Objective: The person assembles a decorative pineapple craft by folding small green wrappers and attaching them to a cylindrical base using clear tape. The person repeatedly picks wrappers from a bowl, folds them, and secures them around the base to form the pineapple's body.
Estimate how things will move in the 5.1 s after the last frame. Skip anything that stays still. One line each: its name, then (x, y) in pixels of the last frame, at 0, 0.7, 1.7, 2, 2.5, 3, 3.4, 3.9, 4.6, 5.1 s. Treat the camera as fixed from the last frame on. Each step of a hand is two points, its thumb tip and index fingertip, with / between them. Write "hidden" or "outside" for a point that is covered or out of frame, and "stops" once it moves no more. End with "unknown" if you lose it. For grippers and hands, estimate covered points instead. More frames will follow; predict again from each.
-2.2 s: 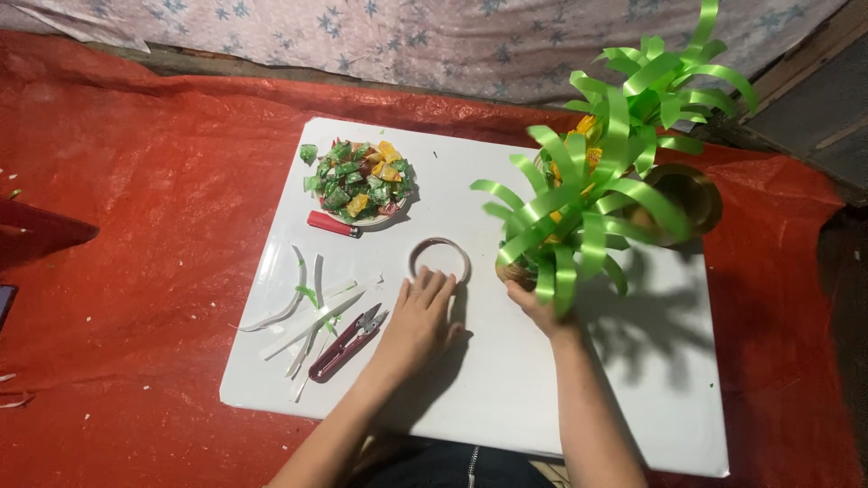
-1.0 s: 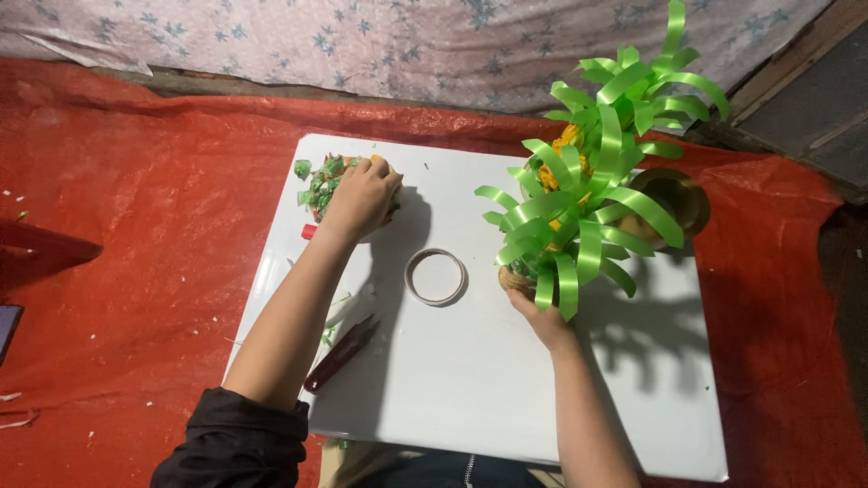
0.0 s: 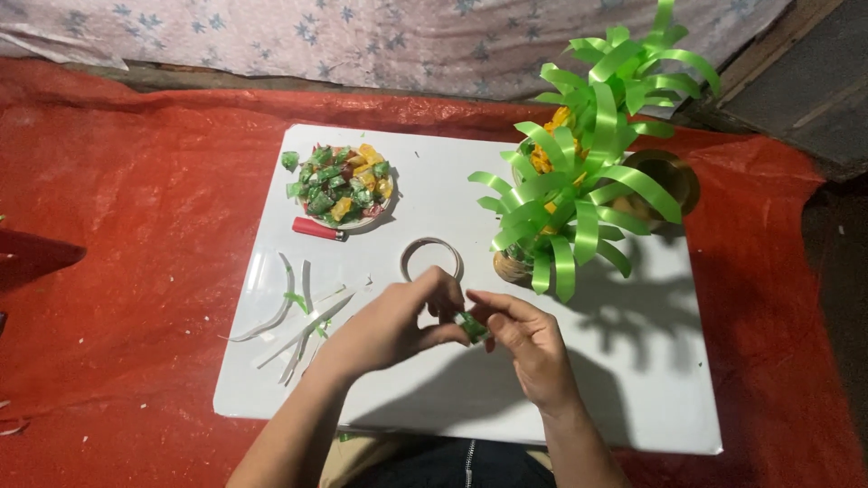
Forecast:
green wrapped candy: (471, 325) (482, 311) (469, 317) (482, 312) (482, 315) (481, 319) (481, 318) (481, 330) (479, 335) (487, 341)
left hand: (469, 338)/(452, 307) (462, 323)/(466, 315) (422, 340)/(424, 323) (473, 329)/(478, 321) (475, 333)/(478, 321) (472, 332)/(474, 322) (481, 332)/(474, 319) (464, 329)/(469, 328) (469, 331)/(468, 337) (465, 330)/(467, 340)
right hand: (491, 317)/(472, 295) (498, 318)/(495, 306) (480, 325)/(491, 317) (496, 325)/(497, 314) (492, 332)/(494, 326) (487, 337)/(490, 332) (485, 335)/(486, 333) (488, 341)/(492, 336) (480, 344)/(480, 324) (496, 339)/(485, 329)

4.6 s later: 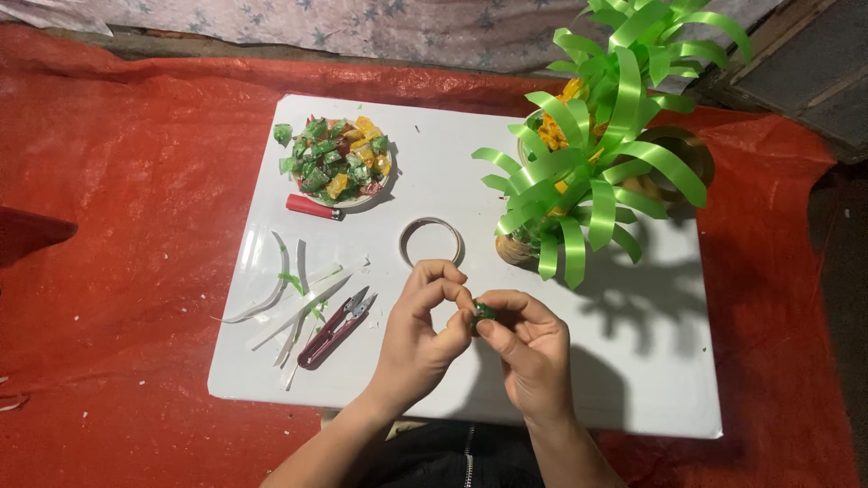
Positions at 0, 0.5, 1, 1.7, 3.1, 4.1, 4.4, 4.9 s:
green wrapped candy: (483, 314) (491, 322) (485, 306) (485, 298) (490, 279) (473, 291) (469, 290) (484, 287)
left hand: (472, 310)/(471, 317) (469, 310)/(470, 320) (464, 305)/(466, 311) (472, 306)/(479, 302) (479, 303)/(479, 301) (463, 309)/(461, 317) (459, 306)/(452, 316) (349, 293)/(330, 324)
right hand: (483, 324)/(483, 303) (500, 319)/(488, 309) (488, 318)/(490, 297) (501, 300)/(491, 298) (492, 304)/(499, 300) (477, 308)/(474, 310) (472, 305)/(468, 304) (493, 305)/(485, 304)

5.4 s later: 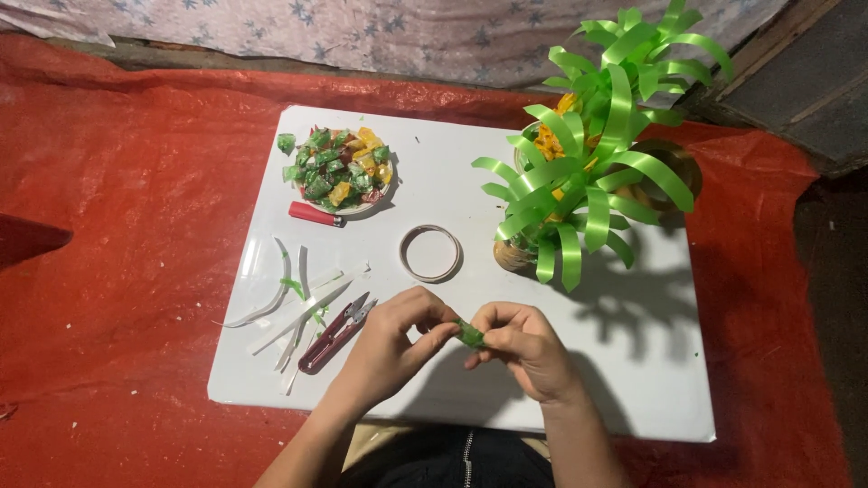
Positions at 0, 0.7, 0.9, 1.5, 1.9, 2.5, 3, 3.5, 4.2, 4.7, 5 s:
green wrapped candy: (471, 335) (514, 328) (527, 324) (548, 322) (525, 329) (522, 334) (507, 335) (509, 336) (511, 337) (509, 339) (515, 331)
roll of white tape: (430, 253) (430, 253) (436, 253) (477, 302) (473, 313) (487, 293) (473, 301) (467, 298) (452, 309) (450, 312) (467, 290)
maroon thread snips: (336, 335) (336, 335) (336, 335) (336, 335) (336, 335) (349, 321) (346, 315) (469, 355) (472, 358) (472, 360) (443, 362)
left hand: (458, 327)/(454, 330) (461, 338)/(469, 342) (393, 279)/(418, 253) (459, 307)/(463, 311) (460, 314)/(453, 322) (343, 334)/(339, 305) (347, 325)/(341, 290) (462, 357)/(470, 387) (467, 357)/(471, 392) (467, 358)/(471, 396) (455, 374)/(444, 387)
right hand: (483, 339)/(478, 342) (495, 335)/(494, 335) (504, 324)/(505, 324) (516, 307)/(501, 291) (490, 326)/(485, 330) (528, 312)/(509, 328) (511, 322)/(511, 326) (498, 329)/(489, 328) (482, 342)/(475, 343) (487, 343)/(474, 351) (482, 329)/(472, 317)

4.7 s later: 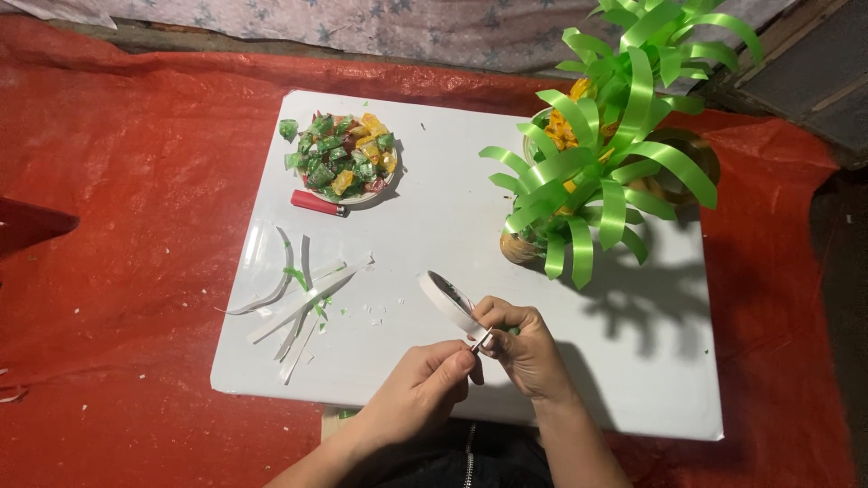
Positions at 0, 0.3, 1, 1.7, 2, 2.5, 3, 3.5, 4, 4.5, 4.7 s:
green wrapped candy: (513, 331) (519, 322) (519, 325) (502, 340) (506, 339) (510, 326) (476, 309) (466, 302) (453, 292) (445, 294) (438, 286)
roll of white tape: (452, 304) (471, 280) (494, 289) (474, 303) stops
maroon thread snips: (473, 354) (441, 355) (389, 313) (374, 315) (374, 315) (374, 315) (374, 315) (374, 315) (374, 315) (374, 315) hidden
left hand: (469, 350)/(472, 388) (456, 365)/(445, 378) (381, 274)/(376, 257) (440, 335)/(448, 310) (475, 359)/(485, 356) (433, 310)/(433, 316) (468, 307)/(453, 270) (450, 297)/(437, 255) (449, 301)/(421, 250) (438, 296)/(408, 245) (429, 289)/(398, 241)
right hand: (489, 335)/(476, 342) (485, 320)/(475, 307) (473, 328)/(478, 312) (467, 359)/(453, 327) (469, 357)/(460, 331) (515, 301)/(501, 271) (529, 298)/(498, 262) (485, 323)/(487, 311) (455, 307)/(464, 293) (449, 313)/(459, 313) (451, 306)/(462, 315)

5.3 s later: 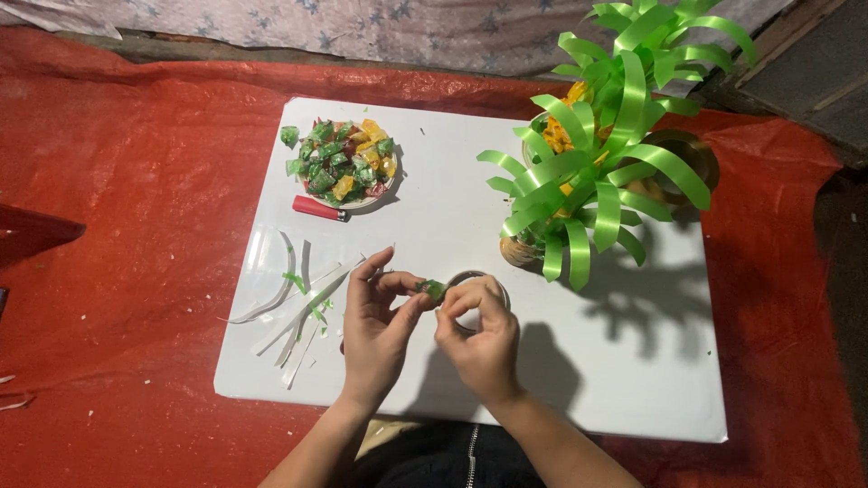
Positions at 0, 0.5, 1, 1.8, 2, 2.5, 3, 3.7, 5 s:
green wrapped candy: (433, 290) (383, 278) (405, 286) (422, 290) (421, 291) (423, 296) (434, 298) (396, 282) (455, 278)
left hand: (425, 298)/(393, 254) (371, 283)/(339, 245) (395, 291)/(363, 248) (414, 300)/(383, 259) (414, 302)/(381, 261) (414, 303)/(378, 258) (426, 310)/(394, 266) (381, 285)/(355, 245) (434, 311)/(448, 303)
right hand: (440, 310)/(452, 322) (361, 348)/(367, 352) (455, 297)/(444, 293) (433, 296)/(446, 281) (430, 300)/(446, 273) (437, 302)/(463, 268) (445, 301)/(466, 259) (373, 350)/(362, 324) (471, 292)/(459, 285)

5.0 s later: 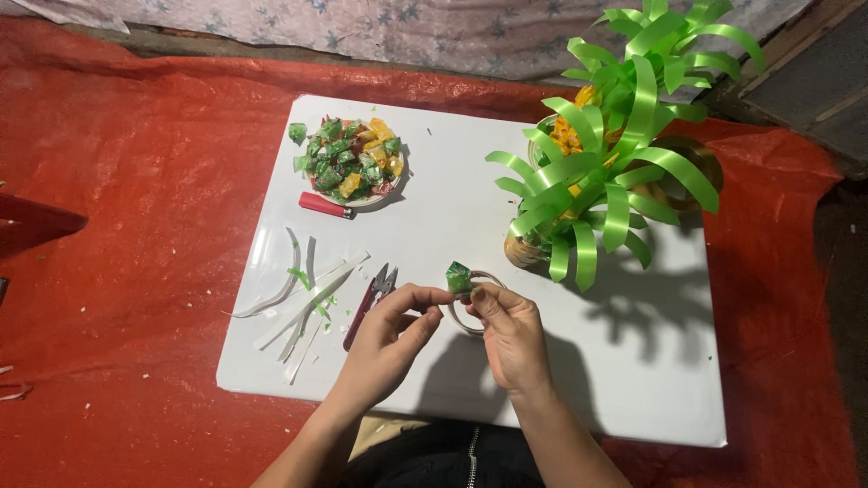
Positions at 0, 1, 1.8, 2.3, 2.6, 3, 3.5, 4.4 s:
green wrapped candy: (458, 278) (465, 271) (464, 270) (456, 275) (456, 275) (455, 285) (469, 269) (480, 278)
left hand: (438, 309)/(452, 302) (449, 321)/(457, 282) (441, 310)/(460, 286) (450, 301)/(452, 295) (450, 298)/(448, 298) (453, 295)/(430, 291) (456, 295)/(460, 291) (473, 296)/(473, 292)

